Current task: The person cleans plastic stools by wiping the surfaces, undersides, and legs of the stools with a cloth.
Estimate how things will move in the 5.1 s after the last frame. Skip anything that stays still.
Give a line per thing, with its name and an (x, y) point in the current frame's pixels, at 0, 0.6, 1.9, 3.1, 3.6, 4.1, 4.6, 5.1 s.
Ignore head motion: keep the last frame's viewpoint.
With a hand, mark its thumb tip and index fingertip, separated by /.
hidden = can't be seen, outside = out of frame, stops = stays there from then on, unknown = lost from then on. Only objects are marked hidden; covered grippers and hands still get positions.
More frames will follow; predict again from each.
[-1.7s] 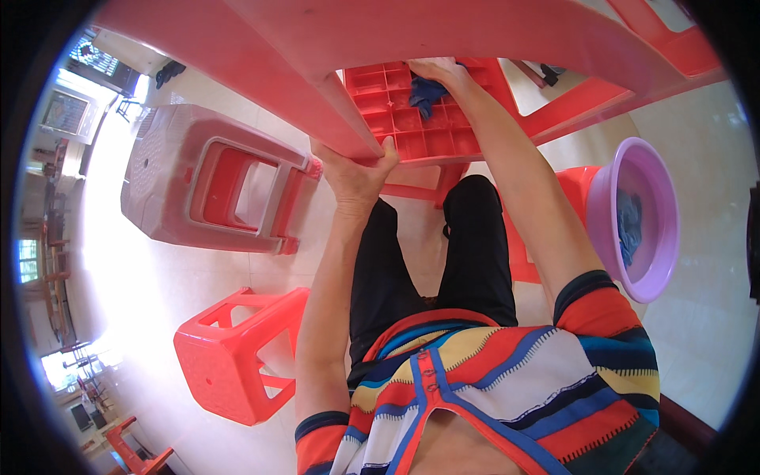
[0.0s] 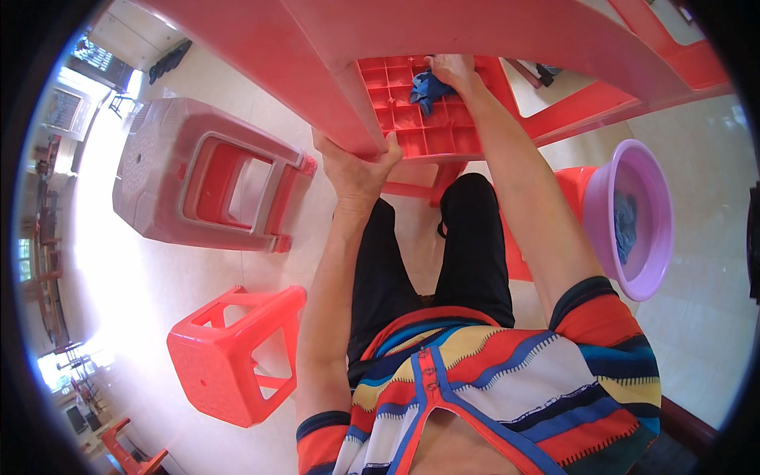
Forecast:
tall red plastic stool: (416, 59) (429, 53) (424, 56) (390, 44) (388, 64) (407, 56) (404, 62) (394, 63)
blue cleaning cloth: (430, 89) (442, 78) (437, 73) (410, 94) (410, 94) (420, 92) (439, 84) (439, 110)
left hand: (389, 137)/(326, 123) (397, 137)/(336, 124) (379, 130)/(320, 107) (342, 135)/(334, 127) (427, 159)/(432, 149) (426, 108)/(413, 80) (435, 86)/(428, 81) (430, 119)/(433, 98)
right hand: (425, 58)/(435, 49) (445, 49)/(463, 39) (421, 76)/(441, 63) (408, 145)/(429, 141) (439, 144)/(446, 142) (412, 147)/(432, 146) stops

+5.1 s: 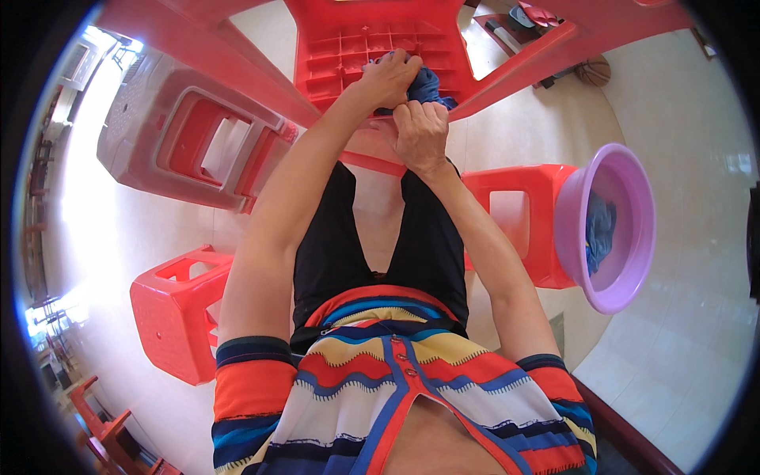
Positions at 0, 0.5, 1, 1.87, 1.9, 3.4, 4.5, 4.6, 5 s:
blue cleaning cloth: (418, 85) (423, 86) (424, 85) (440, 89) (440, 89) (410, 98) (350, 81) (344, 92) (343, 94)
left hand: (409, 94)/(416, 74) (412, 99)/(425, 69) (414, 97)/(421, 76) (439, 95)/(439, 75) (438, 94)/(438, 75) (389, 100)/(386, 98) (362, 72)/(362, 66) (359, 89)/(359, 83) (363, 90)/(361, 85)
right hand: (380, 119)/(402, 118) (388, 117)/(405, 118) (389, 117)/(404, 119) (390, 117)/(402, 101) (389, 116)/(402, 103) (385, 116)/(402, 112) stops

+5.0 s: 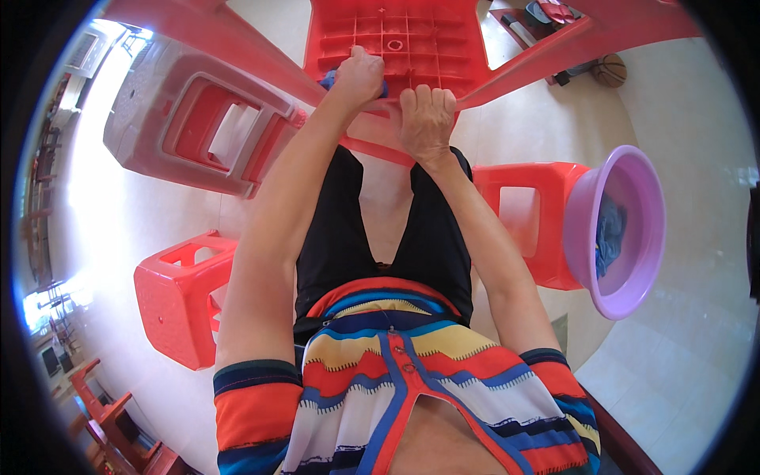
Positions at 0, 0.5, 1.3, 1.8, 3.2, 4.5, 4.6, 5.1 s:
blue cleaning cloth: (351, 83) (348, 84) (385, 64) (394, 67) (421, 33) (362, 48) stops
left hand: (372, 79)/(371, 75) (376, 107)/(376, 87) (394, 60)/(397, 54) (395, 65)/(399, 59) (415, 22)/(418, 11) (396, 106)/(401, 89) (393, 112)/(399, 92) (329, 105)/(282, 81)
right hand: (394, 105)/(409, 103) (394, 108)/(410, 106) (392, 107)/(409, 108) (392, 107)/(408, 104) (395, 107)/(410, 102) (335, 93)/(324, 83) (339, 95)/(326, 85) (342, 97)/(335, 83)

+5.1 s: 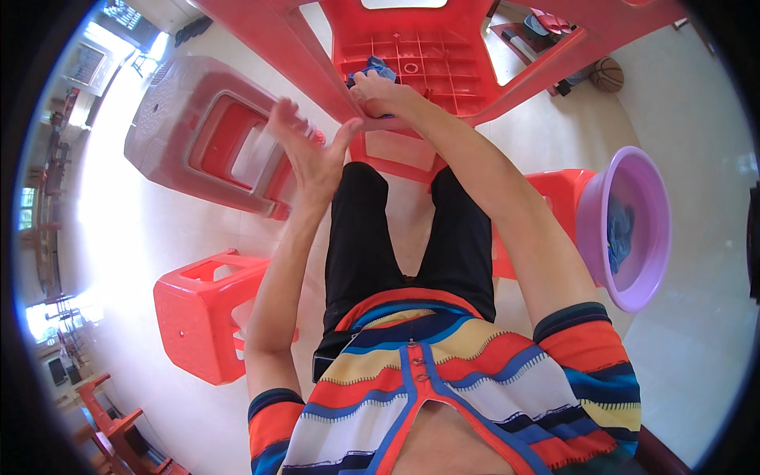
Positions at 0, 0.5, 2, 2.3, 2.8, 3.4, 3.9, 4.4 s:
tall red plastic stool: (408, 38) (402, 38) (406, 43) (403, 45) (408, 45) (407, 45) (401, 40) (388, 33)
blue cleaning cloth: (373, 72) (409, 90) (377, 104) (434, 112) (413, 133) (410, 109) (429, 87) (386, 61)
left hand: (354, 124)/(309, 101) (363, 91)/(304, 72) (352, 89)/(298, 77) (357, 91)/(300, 77) (366, 87)/(304, 72) (370, 87)/(302, 68) (373, 89)/(304, 68) (373, 93)/(303, 73)
right hand: (359, 117)/(351, 104) (396, 100)/(406, 93) (355, 113)/(363, 113) (402, 102)/(416, 101) (414, 109)/(412, 103) (379, 127)/(383, 112) (426, 73)/(437, 76) (381, 74)/(383, 64)

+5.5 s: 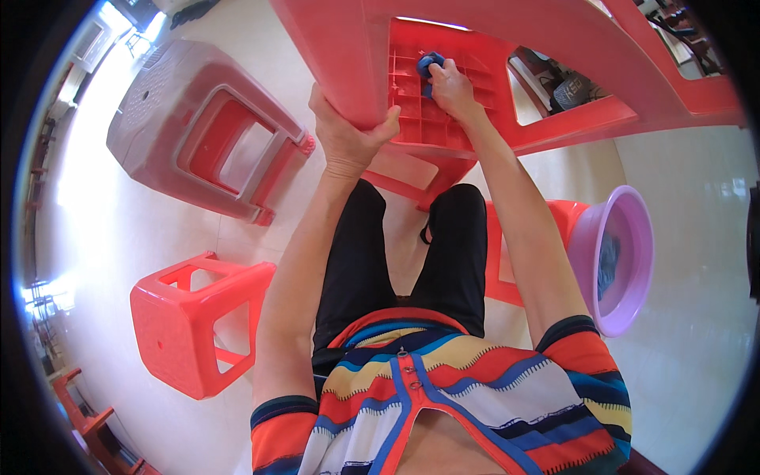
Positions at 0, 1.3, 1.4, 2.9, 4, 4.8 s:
tall red plastic stool: (427, 50) (441, 62) (436, 62) (457, 60) (480, 49) (494, 5)
blue cleaning cloth: (431, 69) (435, 125) (427, 124) (419, 144) (408, 141) (456, 56)
left hand: (396, 112)/(326, 78) (408, 112)/(337, 75) (405, 112)/(334, 76) (421, 127)/(350, 84) (448, 115)/(329, 54) (423, 99)/(338, 36)
right hand: (431, 76)/(432, 72) (433, 131)/(427, 116) (425, 131)/(417, 117) (410, 149)/(412, 131) (400, 151)/(409, 133) (448, 71)/(478, 30)

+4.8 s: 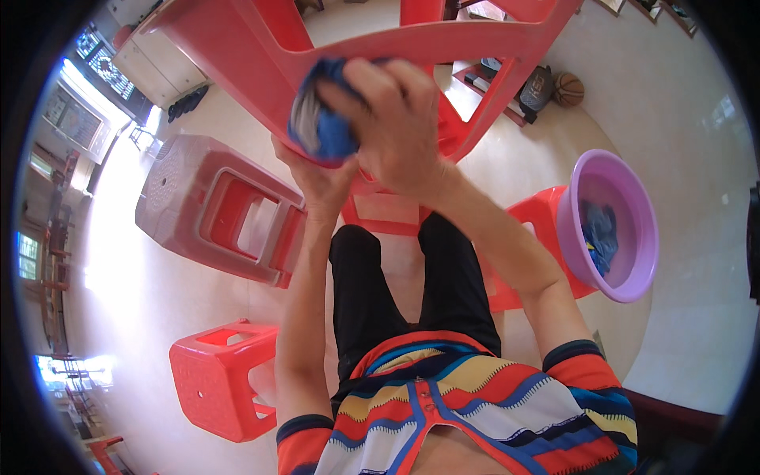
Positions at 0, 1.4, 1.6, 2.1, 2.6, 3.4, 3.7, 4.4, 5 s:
tall red plastic stool: (380, 50) (365, 105) (371, 103) (362, 107) (366, 108) (364, 105) (364, 106) (367, 109) (367, 112)
blue cleaning cloth: (330, 109) (381, 183) (349, 181) (399, 173) (379, 181) (396, 176) (370, 180) stops
left hand: (359, 142)/(282, 117) (327, 141)/(262, 120) (335, 137)/(269, 114) (333, 138)/(265, 115) (331, 139)/(264, 117) (331, 137)/(266, 115) (333, 136)/(267, 116) stops
right hand: (337, 119)/(327, 89) (381, 188)/(381, 170) (349, 181)/(347, 166) (410, 170)/(404, 163) (387, 180)/(379, 170) (405, 174)/(396, 165) (374, 179)/(368, 167) (384, 175)/(375, 167) (377, 175)/(372, 169)

